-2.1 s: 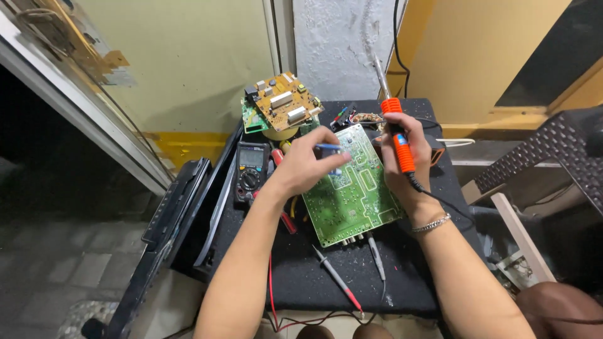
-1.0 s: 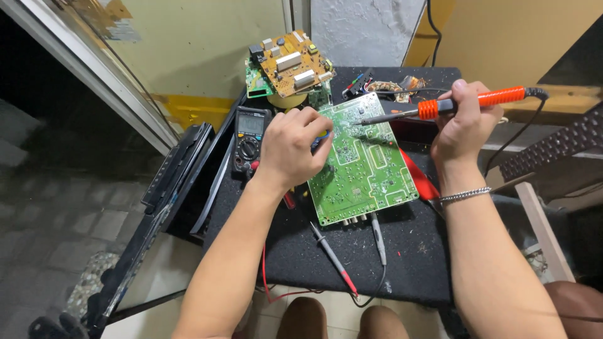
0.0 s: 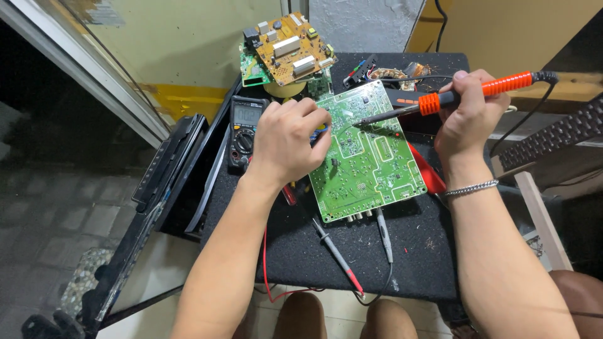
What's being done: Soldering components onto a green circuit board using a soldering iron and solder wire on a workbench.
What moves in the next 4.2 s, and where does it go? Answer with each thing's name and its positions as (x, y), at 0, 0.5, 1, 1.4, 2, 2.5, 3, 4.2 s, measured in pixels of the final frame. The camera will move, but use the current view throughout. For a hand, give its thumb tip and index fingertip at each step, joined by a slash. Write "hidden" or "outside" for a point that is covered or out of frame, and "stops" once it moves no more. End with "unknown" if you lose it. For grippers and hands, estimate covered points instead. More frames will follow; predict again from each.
orange-handled soldering iron: (449, 99) (449, 98) (447, 98) (450, 98) (449, 99) (450, 99) (449, 99) (476, 92)
left hand: (328, 128)/(325, 126) (328, 129)/(324, 126) (328, 129)/(324, 125) (325, 122)/(323, 121) (331, 129)/(327, 127) (331, 129)/(327, 127) (331, 129)/(327, 127) (328, 114)/(327, 114)
right hand: (461, 76)/(456, 96) (462, 76)/(456, 95) (459, 77)/(451, 96) (464, 75)/(456, 93) (462, 77)/(452, 94) (461, 76)/(451, 95) (462, 76)/(451, 94) (498, 71)/(497, 90)

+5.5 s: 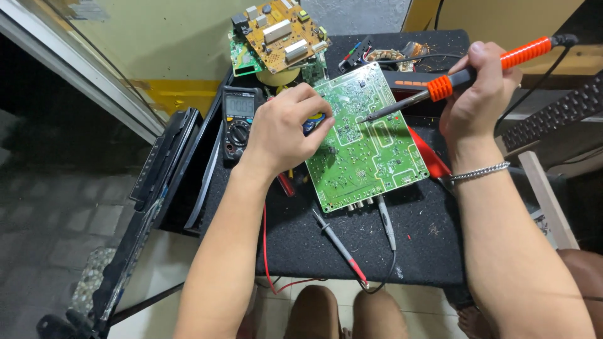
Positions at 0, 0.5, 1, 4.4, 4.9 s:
orange-handled soldering iron: (461, 79) (464, 78) (463, 77) (427, 60) (426, 60)
left hand: (331, 119)/(327, 119) (333, 128)/(331, 130) (332, 123)/(331, 125) unknown
right hand: (478, 48)/(479, 60) (479, 47)/(477, 60) (479, 47)/(477, 60) (409, 66)/(419, 42) (406, 67)/(420, 40)

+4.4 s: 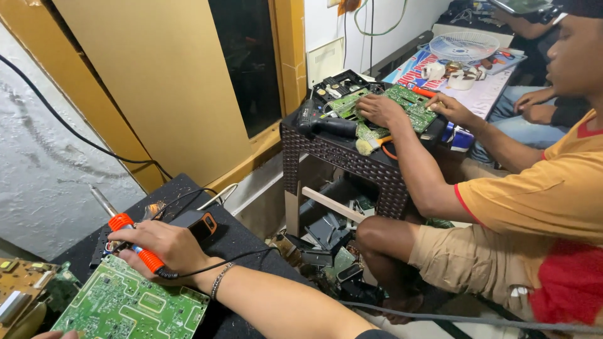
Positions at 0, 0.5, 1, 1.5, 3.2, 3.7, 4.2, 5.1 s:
orange-handled soldering iron: (132, 237) (132, 238) (132, 239) (131, 238) (124, 244) (132, 235) (131, 236) (178, 204)
right hand: (124, 249)/(110, 236) (122, 250)/(110, 234) (120, 256)/(108, 239) (119, 250)/(108, 233) (111, 255)/(100, 239) (120, 251)/(110, 230) (119, 253)/(109, 225) (176, 188)/(174, 198)

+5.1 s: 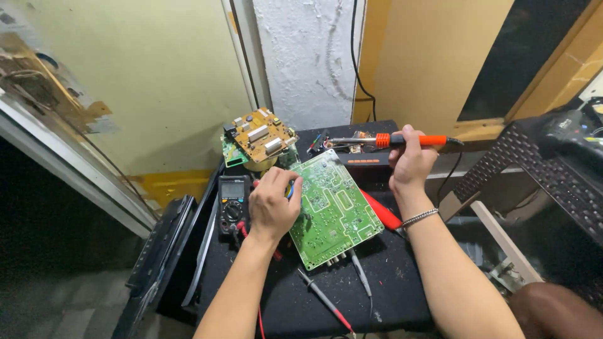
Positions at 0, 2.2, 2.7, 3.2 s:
orange-handled soldering iron: (398, 140) (369, 146) stops
blue solder wire spool: (291, 189) hidden hidden (290, 208)
right hand: (408, 126)/(397, 134) (359, 151)/(362, 133) (358, 151)/(360, 133) (354, 151)/(360, 133)

